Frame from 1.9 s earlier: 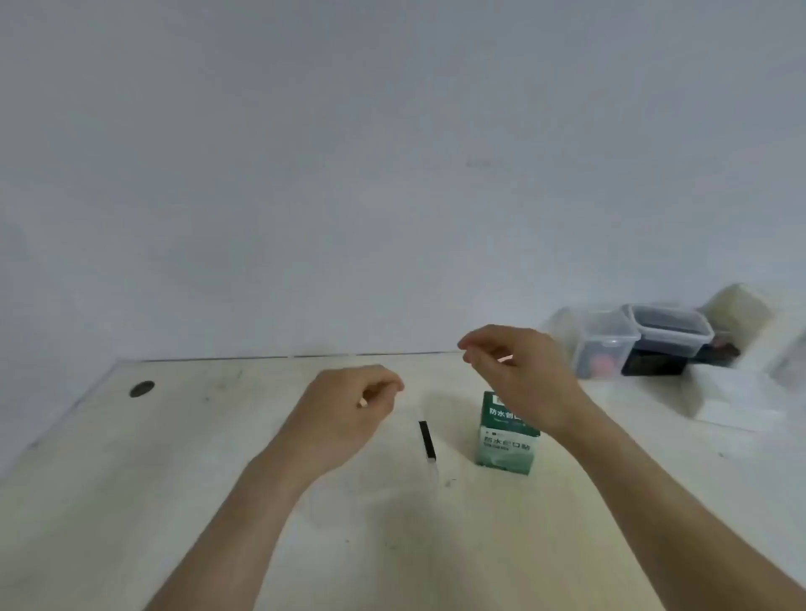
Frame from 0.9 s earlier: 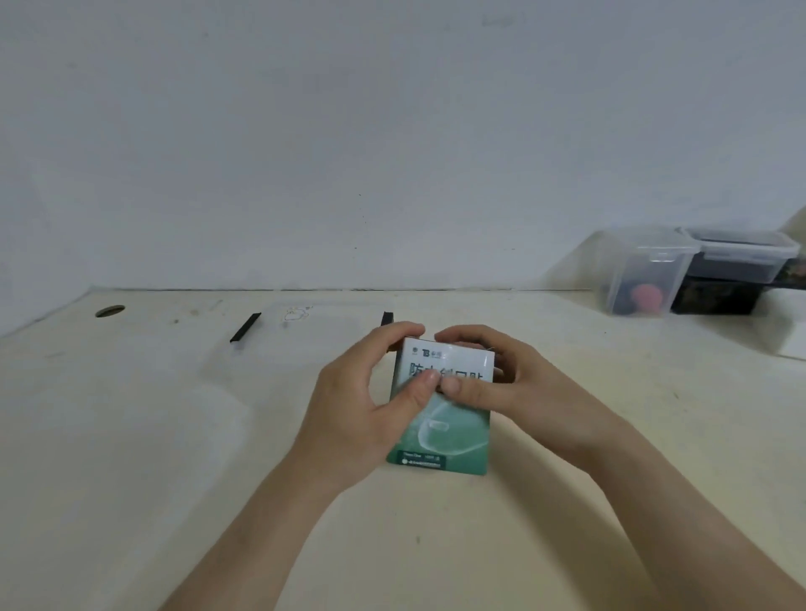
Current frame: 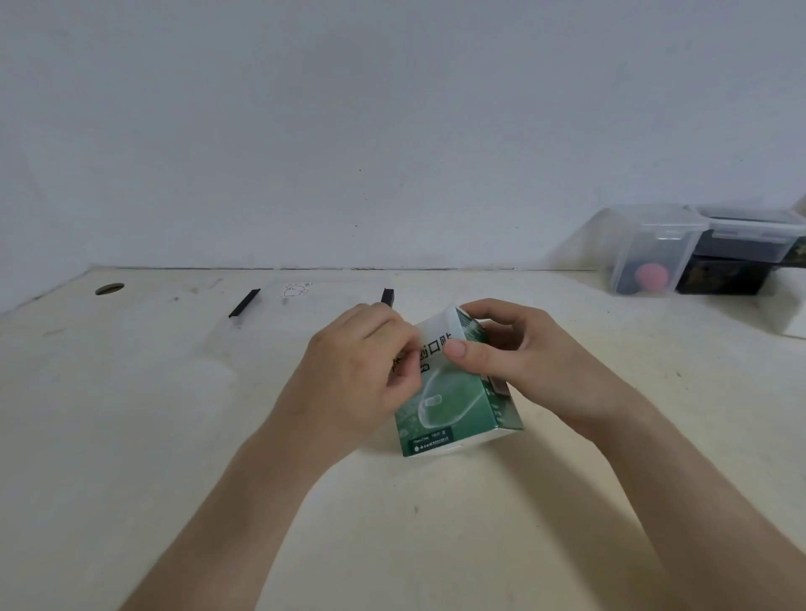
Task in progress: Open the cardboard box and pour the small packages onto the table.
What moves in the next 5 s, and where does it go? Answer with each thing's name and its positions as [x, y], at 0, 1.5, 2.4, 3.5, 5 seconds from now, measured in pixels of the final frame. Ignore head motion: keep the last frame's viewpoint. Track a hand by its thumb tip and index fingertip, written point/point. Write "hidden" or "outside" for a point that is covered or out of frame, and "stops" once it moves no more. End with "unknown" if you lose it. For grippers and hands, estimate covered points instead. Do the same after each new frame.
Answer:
green and white cardboard bandage box: [456, 384] [449, 385] [444, 387] [437, 412] [466, 375]
left hand: [405, 344]/[403, 351] [435, 341]/[430, 336] [443, 324]/[448, 308] [390, 294]/[353, 324] [414, 334]/[427, 317]
right hand: [448, 349]/[442, 332] [457, 356]/[448, 325] [445, 372]/[456, 346] [441, 383]/[431, 298] [489, 399]/[483, 320]

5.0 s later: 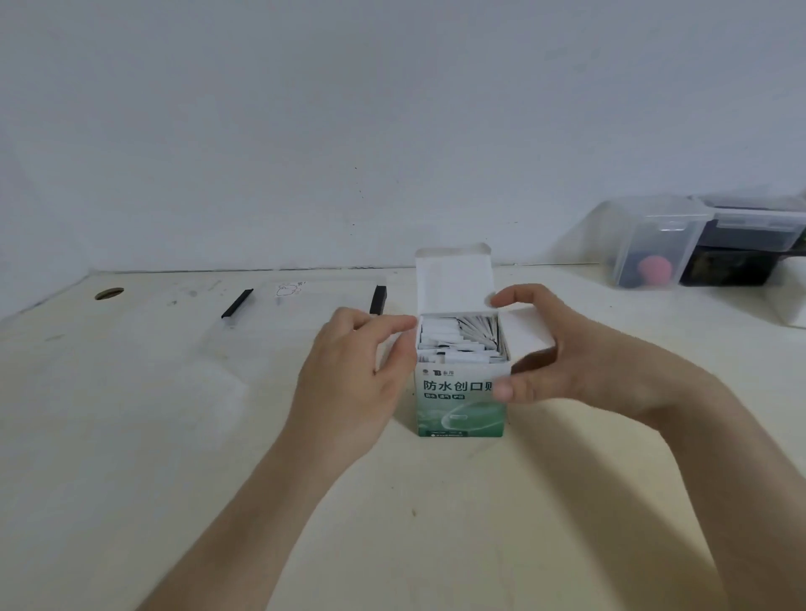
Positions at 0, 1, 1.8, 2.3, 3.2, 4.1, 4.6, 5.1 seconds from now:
green and white cardboard bandage box: [461, 375] [464, 357] [500, 301] [432, 324] [460, 319] [446, 331] [438, 330] [486, 306]
pile of small bandage packets: [458, 338] [446, 337] [368, 401] [359, 447] stops
left hand: [409, 334]/[422, 316] [442, 368]/[450, 357] [329, 358]/[348, 332] [412, 317]/[416, 293] [340, 325]/[355, 343] [423, 332]/[424, 327] [417, 329]/[422, 344] [352, 387]/[330, 404]
right hand: [485, 399]/[480, 318] [465, 391]/[449, 275] [483, 326]/[526, 249] [430, 356]/[438, 274] [470, 350]/[462, 277] [437, 361]/[433, 280] [436, 367]/[421, 287] [473, 338]/[503, 257]

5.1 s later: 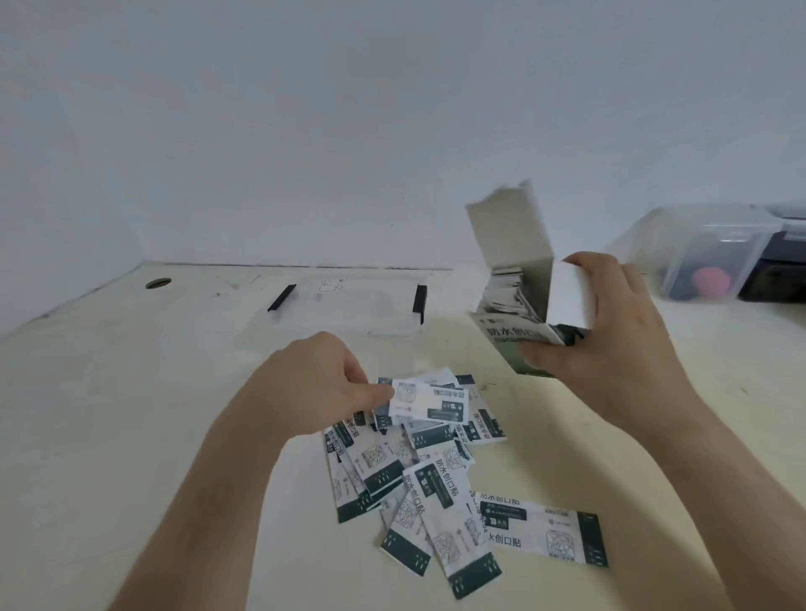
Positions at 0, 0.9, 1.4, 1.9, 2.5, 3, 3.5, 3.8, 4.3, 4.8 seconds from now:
green and white cardboard bandage box: [534, 312] [498, 335] [495, 350] [512, 335] [508, 323] [491, 343] [488, 347] [518, 324] [472, 337] [446, 333]
left hand: [393, 387]/[370, 402] [451, 361]/[471, 327] [451, 353]/[473, 347] [403, 307]/[416, 302] [371, 349]/[379, 330] [463, 381]/[464, 322] [449, 379]/[455, 359] [379, 349]/[384, 340] [439, 373]/[434, 345] [430, 385]/[429, 327]
right hand: [519, 344]/[555, 263] [479, 388]/[495, 293] [466, 408]/[466, 308] [490, 388]/[510, 287] [525, 362]/[518, 283] [478, 390]/[478, 301] [476, 398]/[474, 303] [514, 368]/[513, 278] [522, 371]/[456, 253] [458, 393]/[439, 256]

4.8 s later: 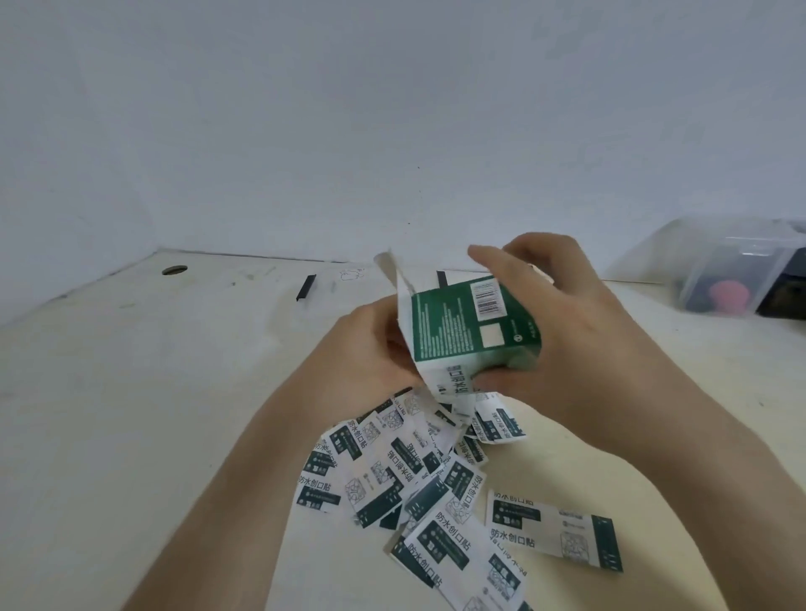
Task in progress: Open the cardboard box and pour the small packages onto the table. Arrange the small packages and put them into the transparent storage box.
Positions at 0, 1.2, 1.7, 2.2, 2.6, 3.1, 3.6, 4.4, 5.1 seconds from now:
green and white cardboard bandage box: [469, 330] [494, 344] [552, 295] [575, 254] [556, 305] [577, 278] [540, 294] [538, 282] [538, 282]
transparent storage box with black latches: [353, 300] [353, 300] [353, 300] [353, 300] [353, 300] [353, 300] [353, 300] [353, 300] [376, 306]
transparent plastic lid: [359, 283] [359, 283] [359, 283] [359, 283] [359, 283] [359, 283] [359, 283] [359, 283] [375, 283]
pile of small bandage packets: [409, 479] [409, 479] [409, 479] [409, 479] [409, 479] [409, 479] [409, 479] [427, 451] [407, 464]
left hand: [448, 382]/[449, 324] [437, 344]/[428, 322] [460, 340]/[465, 318] [471, 339]/[481, 307] [522, 368]/[540, 290] [543, 284]/[543, 278] [381, 284]/[401, 275] [455, 517]/[453, 426] [321, 303]/[335, 292]
right hand: [478, 390]/[467, 253] [524, 365]/[485, 269] [555, 290]/[578, 238] [571, 286]/[603, 232] [584, 293]/[561, 288] [580, 324]/[574, 253] [522, 315]/[541, 302] [454, 598]/[422, 393] [427, 317]/[438, 276]

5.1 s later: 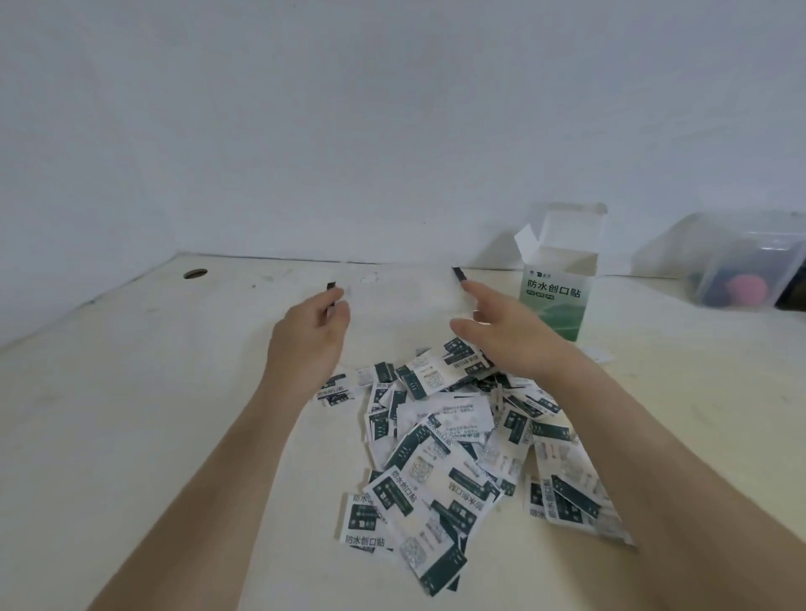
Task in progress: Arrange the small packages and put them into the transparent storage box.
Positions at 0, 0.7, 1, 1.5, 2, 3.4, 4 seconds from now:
transparent storage box with black latches: [401, 309] [413, 335] [418, 337] [487, 321] stops
transparent plastic lid: [398, 286] [412, 312] [417, 313] [409, 305] [406, 297] [538, 264] [507, 265]
left hand: [346, 306]/[359, 295] [343, 312]/[345, 301] [324, 328]/[336, 312] [337, 297]/[333, 283] [331, 282]/[337, 268] [428, 330]/[445, 328] [471, 337]/[487, 327]
right hand: [449, 318]/[457, 277] [487, 297]/[497, 327] [501, 323]/[494, 339] [458, 299]/[474, 320] [446, 337]/[438, 285] [590, 274]/[590, 239] [561, 271]/[571, 209]

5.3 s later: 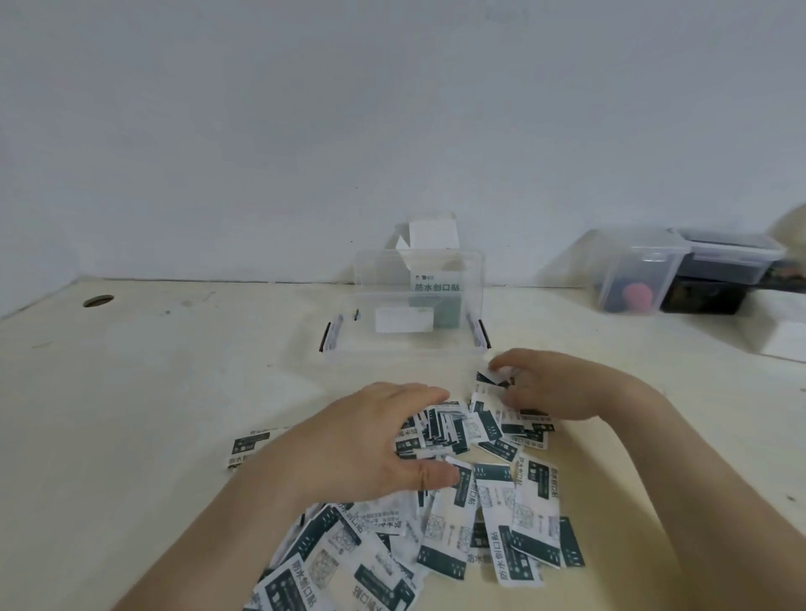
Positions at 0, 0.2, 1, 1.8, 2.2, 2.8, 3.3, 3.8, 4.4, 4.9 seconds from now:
pile of small bandage packets: [422, 491] [418, 489] [402, 522] [385, 512] stops
small stack of white bandage packets: hidden hidden hidden [418, 420] [345, 367] [309, 315] [372, 359] [384, 378] [386, 372] [399, 397]
left hand: [461, 475]/[456, 386] [455, 484]/[440, 386] outside/[447, 537] [442, 425]/[436, 414] [331, 359]/[350, 343] [312, 327]/[333, 306] [378, 364]/[360, 312] [389, 372]/[376, 321] [401, 357]/[376, 300] [412, 365]/[408, 312]
right hand: [498, 390]/[487, 364] [508, 412]/[500, 390] [392, 480]/[378, 424] [445, 404]/[436, 402] [401, 407]/[390, 390] [419, 377]/[417, 391] [412, 367]/[405, 366] [399, 361]/[373, 380] [382, 379]/[358, 371] [374, 379]/[355, 401]

